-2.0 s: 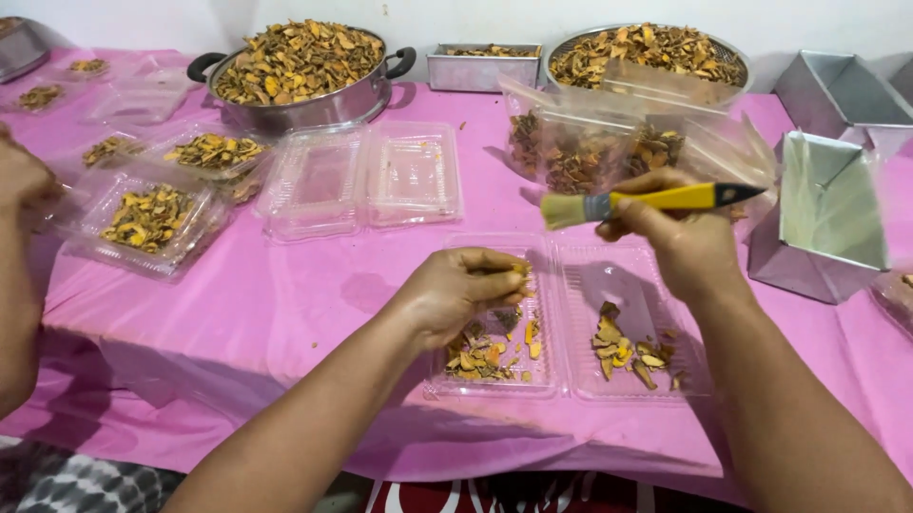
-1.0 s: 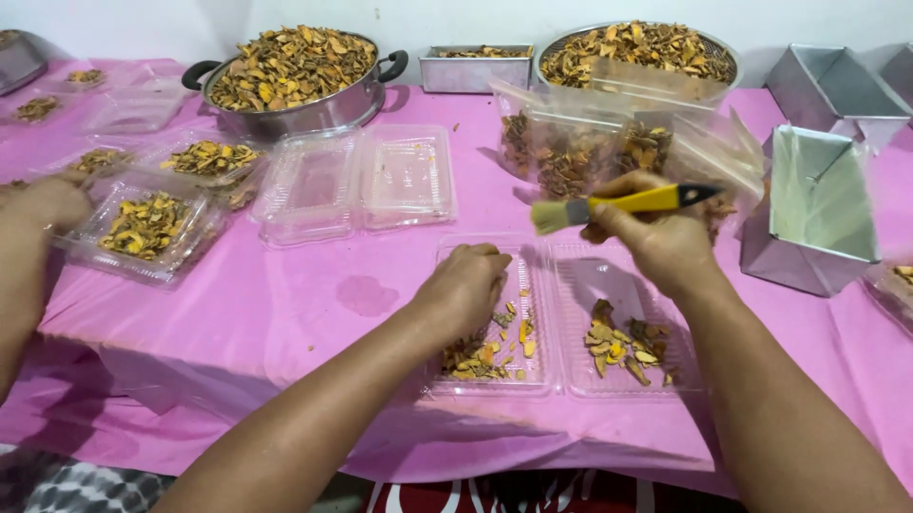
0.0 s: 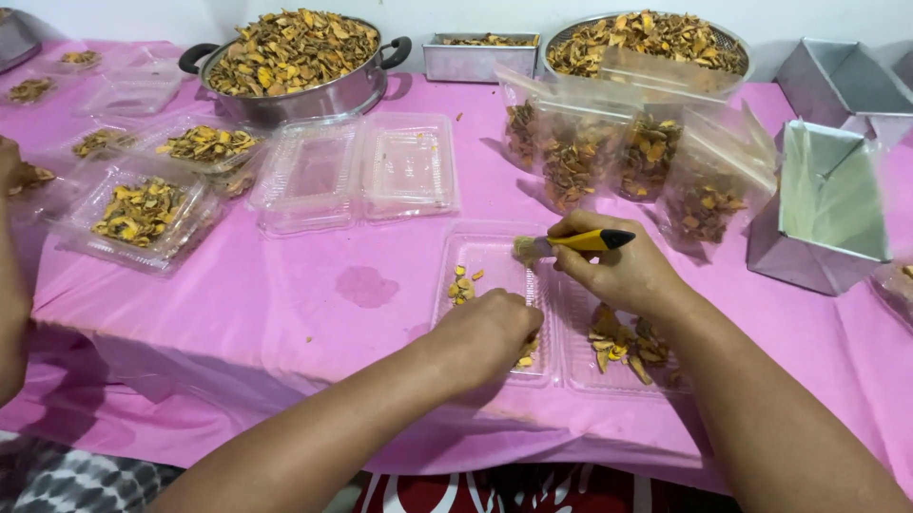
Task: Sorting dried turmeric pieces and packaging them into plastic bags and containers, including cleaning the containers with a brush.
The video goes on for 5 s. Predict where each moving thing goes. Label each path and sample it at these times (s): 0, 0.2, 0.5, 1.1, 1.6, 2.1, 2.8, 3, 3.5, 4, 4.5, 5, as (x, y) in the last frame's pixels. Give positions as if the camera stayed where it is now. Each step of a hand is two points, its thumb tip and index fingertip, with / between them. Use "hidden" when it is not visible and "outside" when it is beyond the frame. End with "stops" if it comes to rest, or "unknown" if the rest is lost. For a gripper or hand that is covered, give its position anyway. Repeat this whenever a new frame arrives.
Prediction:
yellow-handled brush: (573, 244) (572, 245) (571, 245) (581, 238) (583, 238) (597, 224) (592, 227) (606, 228) (599, 222) (589, 251) (602, 228) (578, 255)
pinch of dried turmeric pieces: hidden hidden hidden hidden (493, 344) (494, 310) (488, 258) (485, 260) (494, 263) (490, 262) (485, 252) (485, 250)
left hand: (517, 349)/(519, 346) (504, 351)/(515, 347) (495, 361)/(514, 361) (498, 344)/(505, 348) (493, 357)/(501, 350) (494, 316)/(506, 304) (487, 254)/(484, 239) (486, 254)/(479, 237) (497, 277)/(487, 219) (496, 278)/(487, 228) (481, 241)/(473, 224) (480, 249)/(469, 234)
right hand: (556, 253)/(550, 232) (556, 254)/(550, 232) (556, 254)/(548, 232) (563, 247)/(552, 223) (566, 248)/(555, 226) (567, 231)/(559, 210) (567, 231)/(560, 214) (576, 232)/(572, 219) (568, 228)/(561, 210) (558, 261)/(553, 246) (567, 232)/(559, 214) (553, 264)/(548, 251)

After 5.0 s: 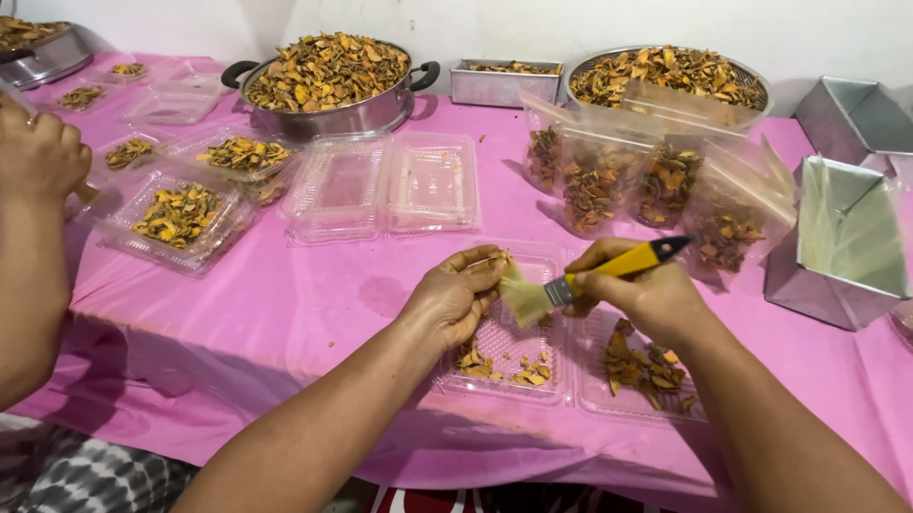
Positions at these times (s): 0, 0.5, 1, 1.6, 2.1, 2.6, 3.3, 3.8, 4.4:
yellow-handled brush: (599, 276) (682, 215) (663, 225) (594, 267) stops
pinch of dried turmeric pieces: (505, 268) (624, 321) hidden hidden hidden hidden hidden hidden hidden
pinch of dried turmeric pieces: hidden hidden hidden hidden hidden hidden (523, 377) (505, 381) (506, 372)
left hand: (500, 267)/(490, 252) (626, 312)/(646, 295) (590, 327)/(604, 313) (518, 375)/(526, 375) (525, 380)/(545, 368) (517, 380)/(541, 366) (520, 384)/(547, 389) (498, 389)/(520, 399) (505, 376)/(505, 384)
right hand: (574, 284)/(569, 271) (654, 212)/(659, 210) (637, 219)/(631, 212) (573, 272)/(569, 256) stops

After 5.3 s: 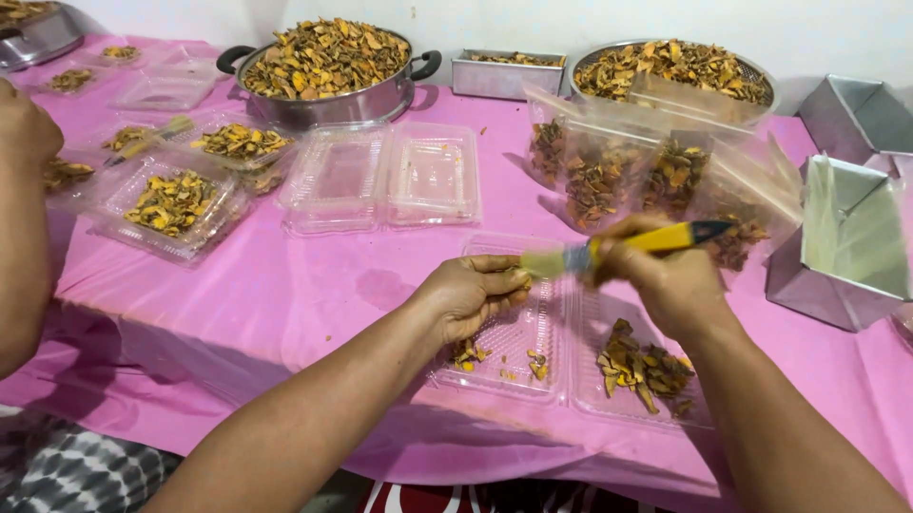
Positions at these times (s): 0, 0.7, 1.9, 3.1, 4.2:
yellow-handled brush: (625, 248) (628, 249) (634, 241) (605, 260) (600, 265)
left hand: (521, 274)/(520, 260) (520, 276)/(521, 264) (620, 348)/(625, 348) (536, 384)/(541, 378) (521, 395)/(525, 398)
right hand: (602, 248)/(594, 236) (604, 249)/(596, 239) (607, 239)/(600, 228) (580, 261)/(577, 251) (576, 271)/(570, 259)

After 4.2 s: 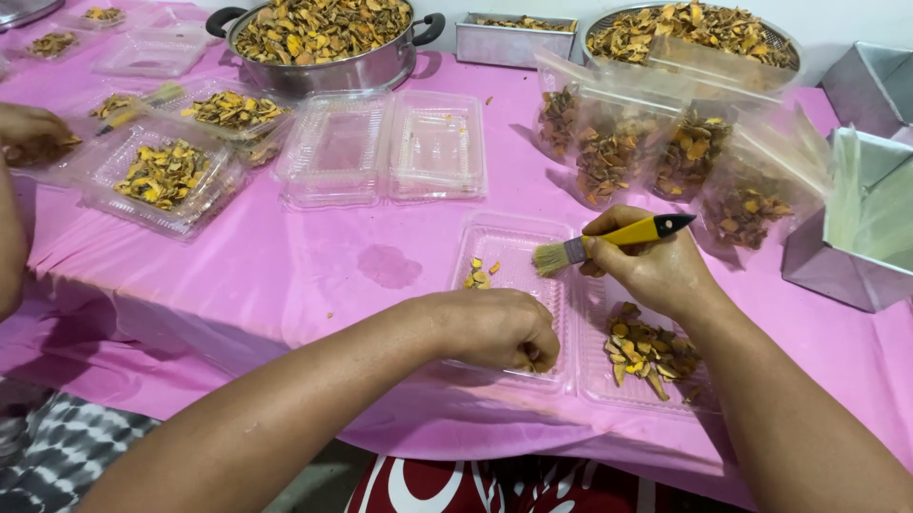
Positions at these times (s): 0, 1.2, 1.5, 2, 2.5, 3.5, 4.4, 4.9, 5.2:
yellow-handled brush: (612, 239) (603, 246) (602, 248) (600, 251) (600, 250) (620, 248) (637, 238) (662, 217) (653, 227)
pinch of dried turmeric pieces: hidden hidden hidden hidden (508, 318) (515, 258) (523, 244) (530, 254) (531, 252)
left hand: (527, 372)/(531, 375) (487, 337)/(484, 337) (495, 345)/(491, 348) (500, 341)/(497, 344) (495, 317)/(494, 316) (520, 267)/(512, 254) (522, 253)/(521, 242) (531, 267)/(531, 256) (514, 257)/(526, 250)
right hand: (587, 245)/(580, 233) (583, 251)/(577, 233) (585, 252)/(576, 235) (581, 254)/(575, 238) (582, 255)/(574, 236) (589, 253)/(582, 239) (603, 242)/(593, 228) (627, 224)/(623, 217) (624, 232)/(619, 229)

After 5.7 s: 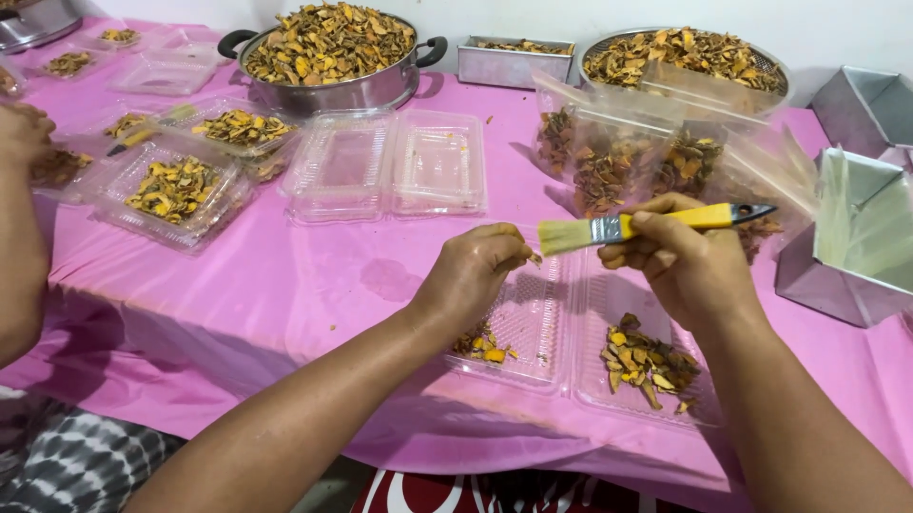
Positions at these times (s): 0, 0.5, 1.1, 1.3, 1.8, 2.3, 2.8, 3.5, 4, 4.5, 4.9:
yellow-handled brush: (655, 224) (626, 244) (693, 207) (674, 215) (624, 239) (606, 256) stops
pinch of dried turmeric pieces: (532, 258) (523, 256) (634, 330) hidden hidden hidden hidden hidden hidden hidden hidden
left hand: (525, 259)/(532, 263) (517, 256)/(526, 249) (651, 322)/(660, 326) (631, 360)/(644, 377) (612, 351)/(654, 346) (501, 320)/(499, 314) (489, 365)/(494, 371) (515, 358)/(542, 361) (516, 362)/(539, 369) (503, 358)/(541, 375) (511, 359)/(535, 365)
right hand: (637, 215)/(626, 212) (604, 246)/(599, 244) (669, 203)/(671, 200) (647, 215)/(648, 213) (600, 237)/(593, 229) (581, 262)/(578, 246) stops

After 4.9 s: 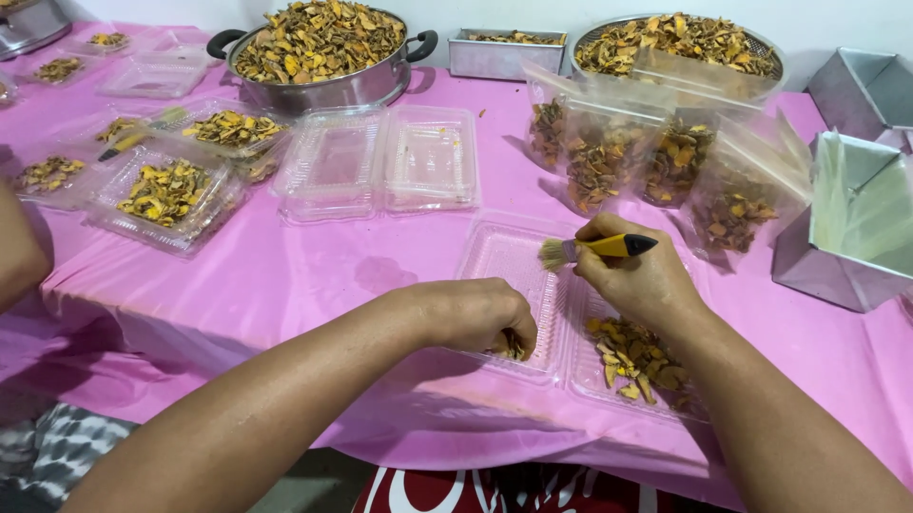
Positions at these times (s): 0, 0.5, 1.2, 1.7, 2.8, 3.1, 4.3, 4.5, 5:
yellow-handled brush: (596, 249) (631, 226) (616, 252) (624, 234) (624, 227) (615, 233) (598, 247) stops
pinch of dried turmeric pieces: (511, 342) (514, 274) (506, 247) (517, 265) (626, 338) hidden hidden hidden hidden
left hand: (505, 354)/(529, 358) (516, 292)/(524, 270) (509, 250)/(508, 239) (517, 261)/(518, 249) (622, 332)/(647, 330) (620, 331)/(628, 341) (517, 333)/(523, 335) (507, 342)/(513, 345) (503, 355)/(512, 363)
right hand: (573, 256)/(571, 240) (602, 221)/(595, 204) (588, 256)/(585, 246) (599, 233)/(594, 228) (599, 226)/(593, 219) (588, 235)/(585, 227) (575, 256)/(571, 238) stops

